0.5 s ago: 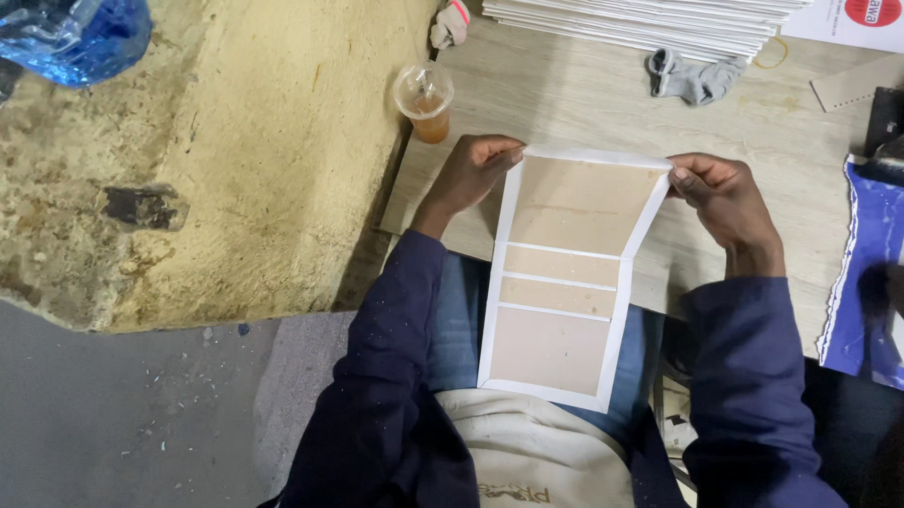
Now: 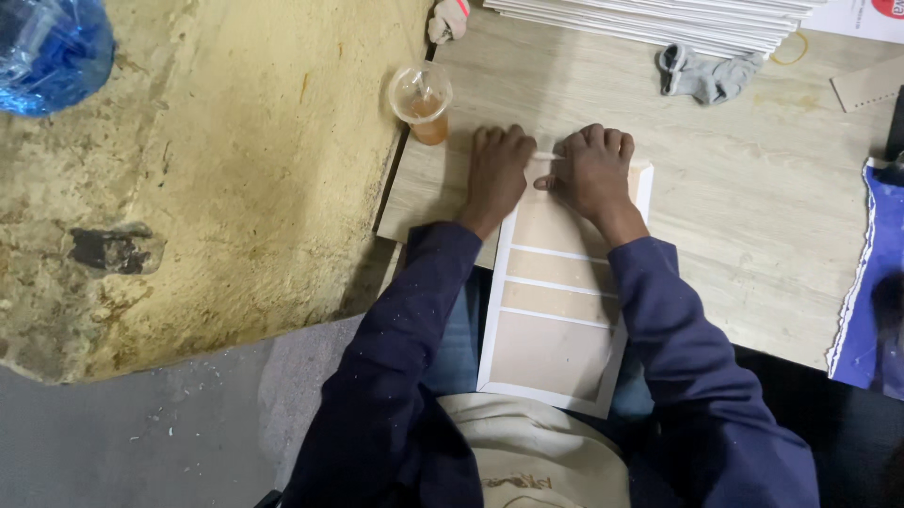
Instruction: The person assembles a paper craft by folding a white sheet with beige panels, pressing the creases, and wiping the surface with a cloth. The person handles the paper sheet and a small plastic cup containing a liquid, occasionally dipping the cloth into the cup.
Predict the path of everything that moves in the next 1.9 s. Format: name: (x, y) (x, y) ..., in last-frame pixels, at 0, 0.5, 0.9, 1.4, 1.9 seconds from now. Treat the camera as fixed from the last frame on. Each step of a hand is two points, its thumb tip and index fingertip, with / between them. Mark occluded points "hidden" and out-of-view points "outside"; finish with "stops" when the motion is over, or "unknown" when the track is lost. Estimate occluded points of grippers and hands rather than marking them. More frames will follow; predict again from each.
gray sock cloth: (703, 75) (703, 75) (676, 56) (617, 144) (648, 152)
left hand: (525, 160)/(530, 157) (532, 177)/(540, 154) (532, 184)/(544, 151) (529, 183)/(535, 172) (519, 199)/(526, 191)
right hand: (545, 180)/(568, 155) (552, 189)/(595, 155) (667, 90)/(650, 85) (619, 166)/(613, 164) (658, 183)/(649, 176)

